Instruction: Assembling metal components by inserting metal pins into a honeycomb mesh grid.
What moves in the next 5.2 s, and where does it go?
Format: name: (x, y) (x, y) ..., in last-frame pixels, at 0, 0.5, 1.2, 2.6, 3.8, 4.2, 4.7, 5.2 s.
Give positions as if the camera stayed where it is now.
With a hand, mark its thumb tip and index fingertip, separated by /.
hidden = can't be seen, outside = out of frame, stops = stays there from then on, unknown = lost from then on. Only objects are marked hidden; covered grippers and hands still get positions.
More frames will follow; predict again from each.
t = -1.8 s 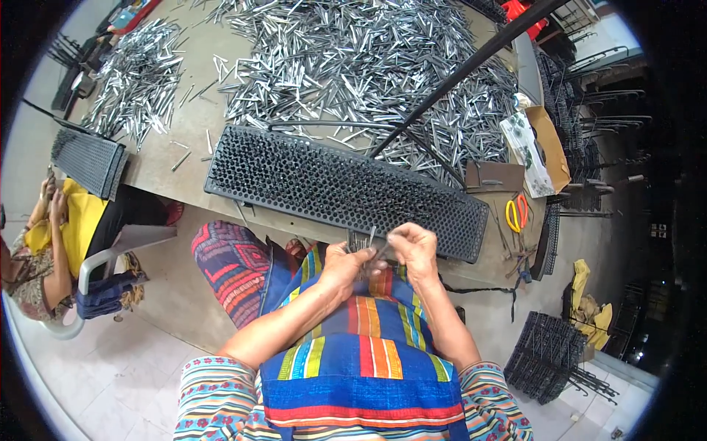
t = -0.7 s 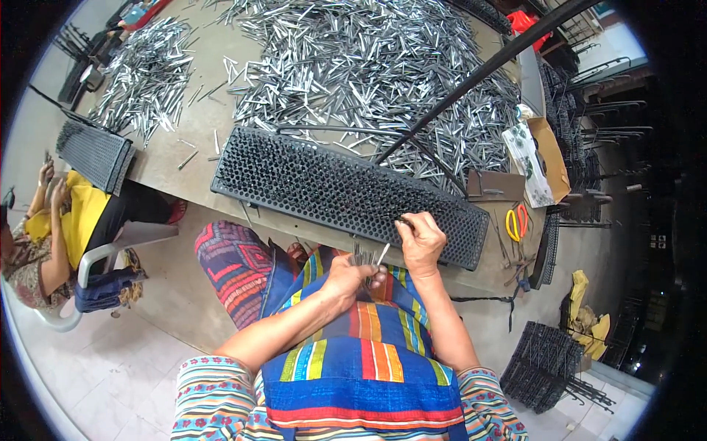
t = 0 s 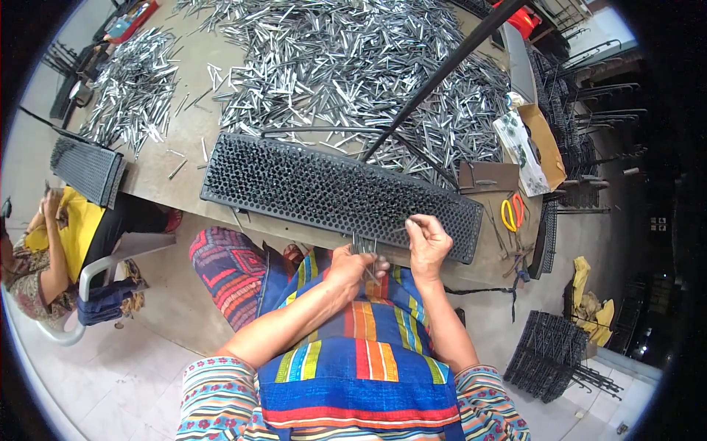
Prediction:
bunch of metal pins: (365, 249) (367, 250) (373, 249) (363, 273) (351, 260) (345, 253) stops
metal pin: hidden hidden (387, 251) (415, 219) (406, 223) hidden hidden hidden
metal pin: hidden hidden hidden hidden (366, 263) (370, 258) (364, 210) hidden
left hand: (375, 257)/(375, 250) (377, 258)/(378, 251) (384, 261)/(387, 257) (374, 289)/(377, 279) (362, 273)/(365, 265) (361, 267)/(362, 257) (351, 262)/(350, 254) (354, 258)/(356, 249)
right hand: (406, 224)/(407, 223) (403, 226)/(404, 216) (387, 252)/(387, 250) (417, 223)/(419, 219) (408, 233)/(408, 226) (379, 249)/(378, 248) (369, 209)/(369, 207) (360, 246)/(359, 238)

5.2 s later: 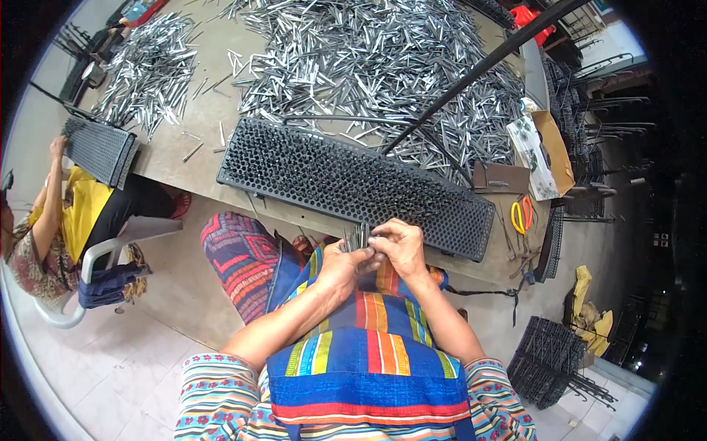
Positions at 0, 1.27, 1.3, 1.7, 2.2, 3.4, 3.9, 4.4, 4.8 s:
bunch of metal pins: (357, 240) (359, 238) (360, 239) (364, 235) (370, 232) (366, 236) (374, 236) stops
metal pin: hidden (372, 233) (374, 234) (394, 204) hidden hidden hidden hidden hidden
metal pin: hidden hidden hidden hidden hidden (400, 229) (399, 216) (404, 214) (397, 215)
right hand: (375, 238)/(375, 230) (375, 234)/(375, 230) (378, 232)/(377, 229) (399, 206)/(400, 204) (397, 236)/(399, 229) (408, 225)/(406, 223) (406, 221)/(406, 214) (409, 221)/(409, 213) (404, 222)/(403, 214)

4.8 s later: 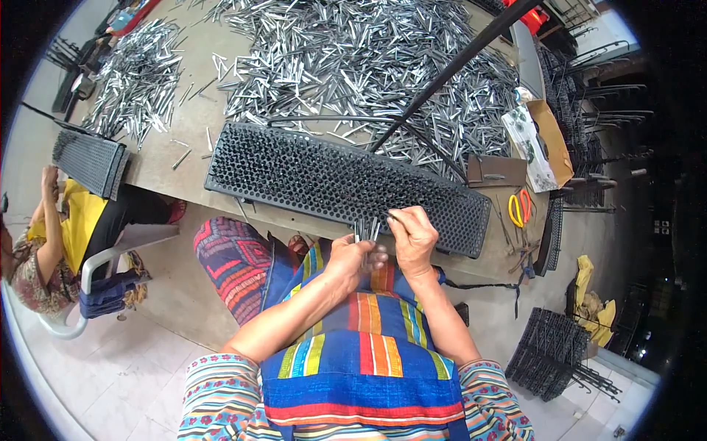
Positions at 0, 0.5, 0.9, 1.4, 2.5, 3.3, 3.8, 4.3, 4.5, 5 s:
bunch of metal pins: (367, 233) (370, 235) (372, 236) (371, 235) (379, 240) (374, 240) (371, 237) (373, 239) (372, 237) (348, 239)
metal pin: hidden (381, 232) (409, 216) (397, 217) hidden hidden hidden hidden hidden hidden
metal pin: hidden hidden hidden hidden (390, 239) (419, 214) (415, 218) (406, 222) hidden hidden
metal pin: hidden hidden hidden hidden hidden hidden hidden (383, 240) (384, 240) (370, 231)
left hand: (372, 243)/(373, 239) (377, 245)/(381, 242) (379, 248)/(380, 246) (376, 247)/(378, 242) (387, 252)/(392, 249) (380, 249)/(384, 245) (377, 248)/(379, 243) (379, 248)/(381, 244) (379, 248)/(382, 243) (357, 245)/(360, 242)
right hand: (395, 221)/(394, 213) (383, 241)/(385, 238) (404, 218)/(409, 218) (400, 219)/(403, 216) (394, 240)/(395, 236) (419, 216)/(423, 215) (417, 222)/(420, 217) (412, 225)/(412, 221) (408, 231)/(407, 225) (384, 220)/(385, 217)

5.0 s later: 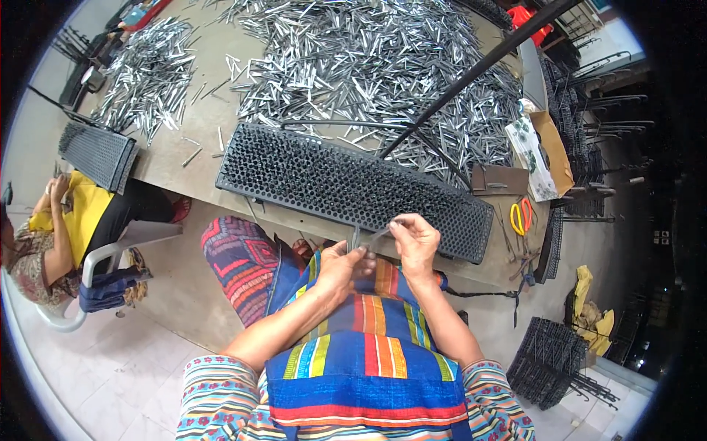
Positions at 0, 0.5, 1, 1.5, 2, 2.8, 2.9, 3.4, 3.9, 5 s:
metal pin: (378, 234) (364, 208) (366, 210) hidden hidden hidden hidden hidden hidden hidden
metal pin: hidden hidden hidden (359, 237) (381, 202) (379, 208) (379, 209) (373, 214) hidden hidden
metal pin: hidden hidden hidden hidden hidden hidden hidden hidden (380, 236) (383, 215)
right hand: (391, 224)/(392, 221) (370, 211)/(371, 206) (370, 213)/(369, 208) (365, 235)/(365, 232) (384, 207)/(386, 204) (385, 211)/(387, 209) (384, 212)/(386, 210) (378, 218)/(381, 214) (384, 226)/(384, 225) (382, 218)/(386, 214)

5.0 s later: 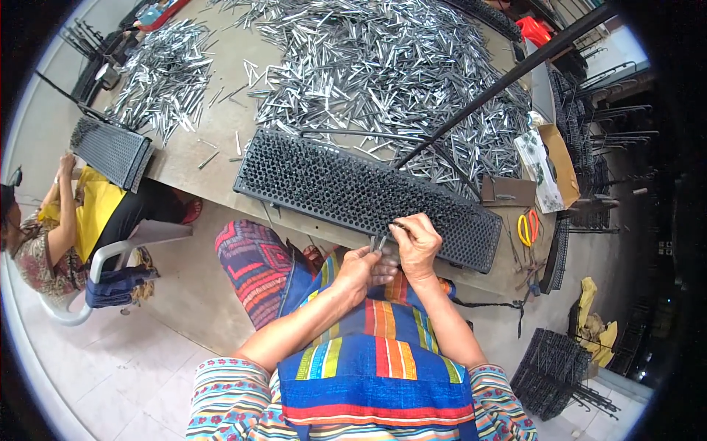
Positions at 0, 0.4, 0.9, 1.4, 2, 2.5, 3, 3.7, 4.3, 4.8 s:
right hand: (396, 227)/(399, 223) (396, 226)/(399, 221) (398, 225)/(399, 219) (399, 224)/(399, 216) (402, 225)/(402, 219) (404, 226)/(406, 221) (403, 226)/(406, 222) (403, 224)/(404, 221) (403, 227)/(402, 220) (411, 241)/(409, 237)

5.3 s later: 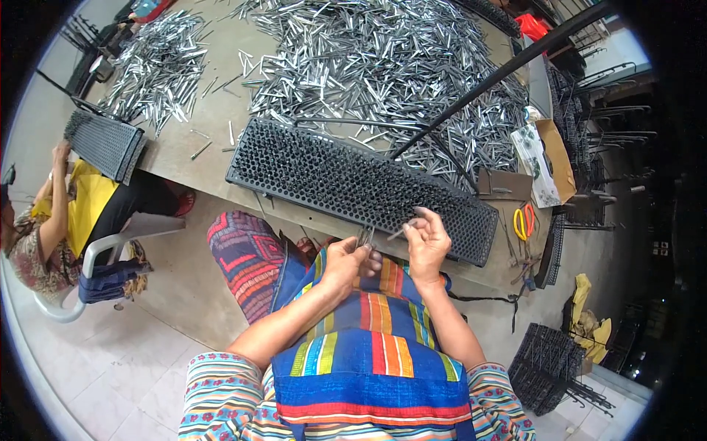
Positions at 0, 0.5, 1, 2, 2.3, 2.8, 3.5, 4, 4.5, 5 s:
bunch of metal pins: (366, 238) (371, 239) (376, 251) (374, 239) (374, 238) hidden hidden hidden hidden hidden
metal pin: (399, 232) (389, 211) hidden hidden hidden hidden hidden hidden hidden hidden
metal pin: hidden hidden (384, 239) (402, 218) (398, 215) hidden hidden hidden hidden hidden
metal pin: hidden hidden hidden hidden hidden (386, 250) (392, 257) (414, 228) (416, 224) (407, 219)
left hand: (370, 245)/(374, 247) (374, 245)/(377, 245) (383, 249)/(391, 252) (374, 245)/(386, 250) (375, 246)/(386, 250) (388, 252)/(398, 261) (392, 262)/(402, 274) (393, 262)/(394, 268) stops
right hand: (405, 225)/(408, 216) (393, 214)/(393, 210) (389, 239)/(390, 238) (401, 222)/(403, 215) (401, 219)/(402, 215) (390, 248)/(391, 248) (395, 254)/(394, 254) (421, 228)/(422, 225) (417, 227)/(419, 223) (411, 224)/(413, 220)

